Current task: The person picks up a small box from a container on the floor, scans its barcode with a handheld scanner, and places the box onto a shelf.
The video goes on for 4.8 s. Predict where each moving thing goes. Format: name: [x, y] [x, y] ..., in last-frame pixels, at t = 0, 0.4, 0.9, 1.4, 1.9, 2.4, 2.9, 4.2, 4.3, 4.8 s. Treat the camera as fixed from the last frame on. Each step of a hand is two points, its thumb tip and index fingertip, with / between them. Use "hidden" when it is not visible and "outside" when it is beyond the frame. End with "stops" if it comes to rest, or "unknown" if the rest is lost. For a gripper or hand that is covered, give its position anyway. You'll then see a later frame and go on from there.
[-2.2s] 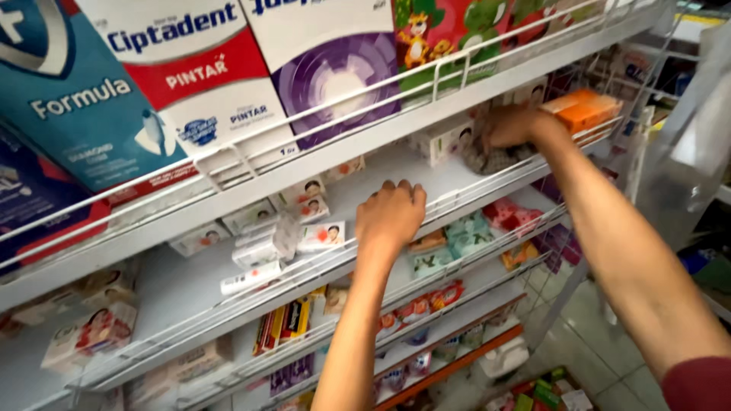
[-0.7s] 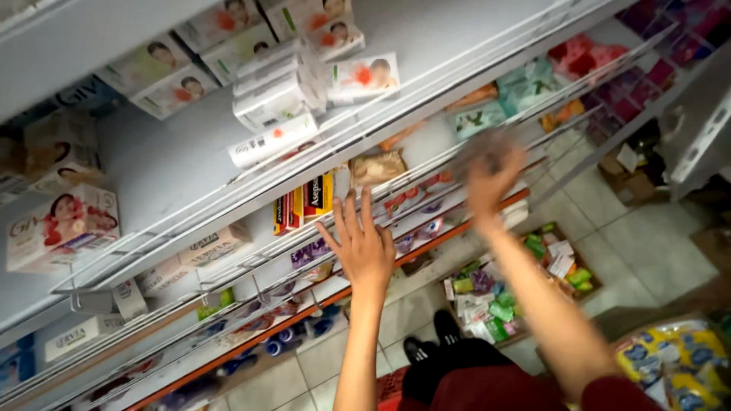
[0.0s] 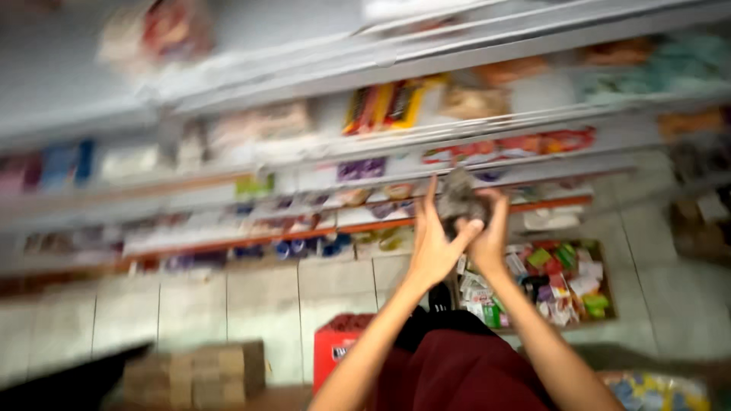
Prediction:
checkered cloth: [460, 200] [393, 267] [327, 263] [294, 263] [224, 216] [237, 287] stops
left hand: [471, 228]/[435, 186] [359, 289]/[353, 267] [263, 295]/[259, 283] [227, 293]/[223, 294] [210, 297]/[208, 294] [214, 262]/[227, 254] [356, 239]/[375, 237] [384, 251]/[387, 252] [387, 250]/[389, 251] [352, 256]/[356, 254]
right hand: [459, 220]/[479, 194] [365, 282]/[361, 253] [268, 284]/[265, 275] [224, 279]/[221, 274] [185, 237]/[188, 225] [206, 291]/[208, 277] [351, 275]/[352, 251] [409, 245]/[409, 252] [415, 243]/[412, 244] [370, 246]/[371, 244]

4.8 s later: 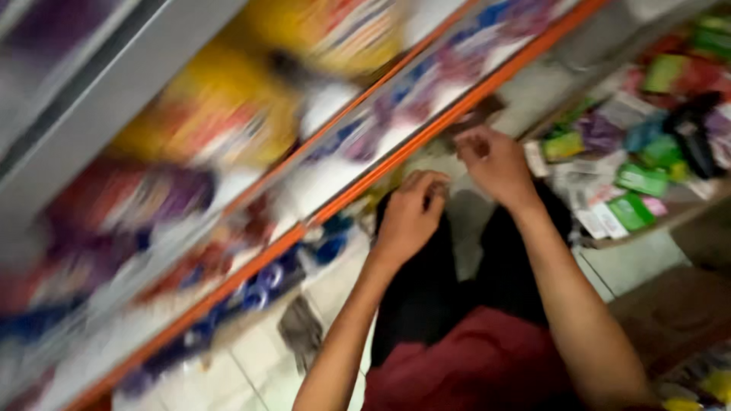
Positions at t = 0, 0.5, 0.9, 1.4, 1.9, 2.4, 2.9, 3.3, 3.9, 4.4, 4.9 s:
checkered cloth: [302, 331] [302, 331] [302, 331] [324, 337] [329, 322] [289, 349] [317, 329] [354, 262] [335, 204] [309, 186] [283, 192]
left hand: [440, 190]/[445, 181] [306, 315]/[307, 307] [322, 315]/[324, 315] [333, 327]/[330, 330] [340, 320]/[323, 324] [275, 367]/[253, 349] [288, 343]/[278, 312] [328, 285]/[306, 257] [355, 254]/[325, 227] [344, 216]/[313, 196] [578, 97]/[636, 98]
right hand: [459, 146]/[459, 143] [288, 354]/[268, 332] [310, 356]/[298, 338] [336, 334]/[330, 320] [330, 336]/[324, 325] [307, 349]/[304, 333] [310, 321]/[303, 293] [340, 280]/[340, 225] [334, 209]/[332, 181] [405, 212]/[400, 181] [587, 155]/[616, 118]

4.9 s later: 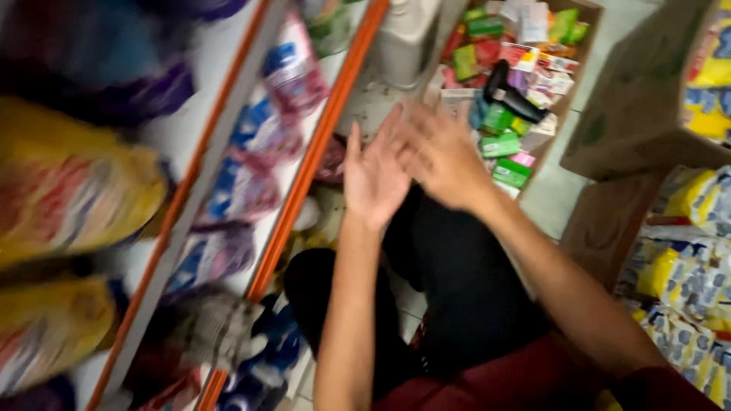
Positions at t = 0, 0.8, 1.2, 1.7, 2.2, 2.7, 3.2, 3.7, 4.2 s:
black handheld barcode scanner: [506, 91] [484, 85] [447, 78] [472, 114] [458, 139] [491, 131] [494, 113] [492, 99] [486, 106]
small green soap box: [498, 119] [498, 119] [498, 119] [498, 119] [498, 119] [498, 119] [498, 119] [465, 107] [444, 114]
open cardboard box of assorted soaps: [511, 91] [511, 91] [511, 91] [480, 84] [476, 101] [469, 103] [464, 115] [471, 122] [471, 122]
left hand: [359, 125]/[402, 104] [387, 134]/[394, 132] [389, 136]/[396, 133] [429, 181]/[425, 173] [445, 200]/[443, 195] [440, 203]/[438, 197] [440, 219]/[439, 211] [468, 125]/[445, 110] [456, 141]/[431, 128]
right hand: [406, 158]/[402, 123] [480, 110]/[496, 80] [457, 102]/[465, 83] [479, 136]/[483, 121] [474, 157]/[478, 144] [505, 150]/[508, 137] [510, 133]/[518, 120] [510, 119]/[516, 108] [504, 131]/[501, 112]

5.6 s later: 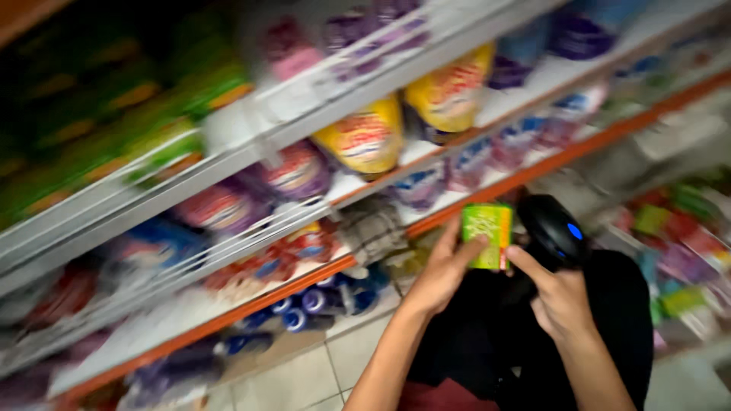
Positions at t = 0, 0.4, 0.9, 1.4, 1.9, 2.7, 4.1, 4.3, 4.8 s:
black handheld barcode scanner: [551, 234] [488, 205] [404, 178] [372, 115] [342, 45] [346, 69] [262, 109] stops
small green soap box: [487, 236] [360, 281] [202, 281] [32, 214] [142, 122] [228, 136] hidden hidden hidden
left hand: [485, 239]/[481, 210] [424, 267]/[406, 212] [336, 243]/[313, 197] [270, 218]/[192, 160] [260, 136]/[219, 66] [289, 138]/[301, 92] [272, 139]/[244, 117] [271, 145]/[246, 124] [268, 144]/[245, 127]
right hand: [511, 255]/[525, 228] [451, 245]/[461, 199] [372, 226]/[374, 180] [324, 166]/[334, 124] [298, 89]/[306, 64] [308, 121]/[313, 103] [266, 139]/[271, 104] [269, 143]/[272, 111] [263, 141]/[270, 113]

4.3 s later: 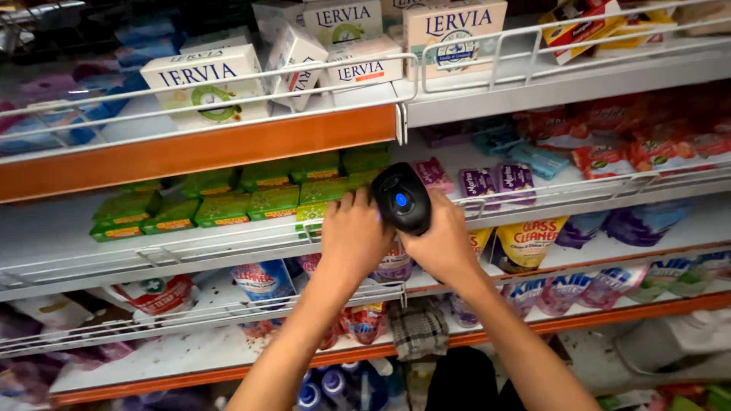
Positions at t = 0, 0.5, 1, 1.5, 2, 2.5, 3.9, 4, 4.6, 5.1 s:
black handheld barcode scanner: [402, 200] [401, 198] [396, 198] [401, 197] [404, 201] [597, 326] outside outside outside [565, 368]
small green soap box: hidden hidden hidden hidden hidden hidden outside [602, 410] [549, 378] [508, 338]
left hand: [388, 221]/[375, 202] [388, 219]/[374, 204] [352, 239]/[332, 205] [340, 234]/[320, 209] [342, 236]/[327, 203] [551, 333]/[554, 314] outside/[631, 401] outside/[617, 406] [553, 338]/[581, 372] [509, 317]/[505, 315]
right hand: [400, 220]/[409, 201] [398, 217]/[407, 201] [397, 224]/[404, 200] [401, 227]/[408, 212] [402, 229]/[411, 196] [571, 333]/[610, 318] outside outside outside [530, 386]/[551, 363]

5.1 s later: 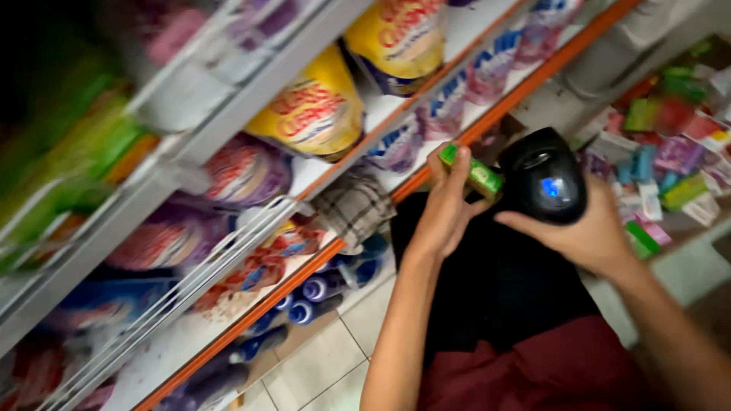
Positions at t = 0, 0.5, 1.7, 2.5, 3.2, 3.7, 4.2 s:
black handheld barcode scanner: [541, 177] [482, 130] [119, 205] [107, 225] [145, 210] [514, 74] [675, 164]
small green soap box: [471, 171] [400, 185] [68, 246] [70, 247] [67, 258] [67, 258] hidden
left hand: [459, 152]/[459, 145] [386, 218]/[334, 160] [64, 278]/[60, 230] [63, 252]/[90, 242] [71, 280]/[12, 250] [452, 196]/[423, 122] [625, 160]/[616, 147]
right hand: [508, 219]/[524, 179] [447, 177]/[451, 133] [120, 268]/[136, 248] [121, 277]/[119, 251] [162, 261]/[147, 222] [479, 126]/[494, 102] [647, 180]/[667, 175]

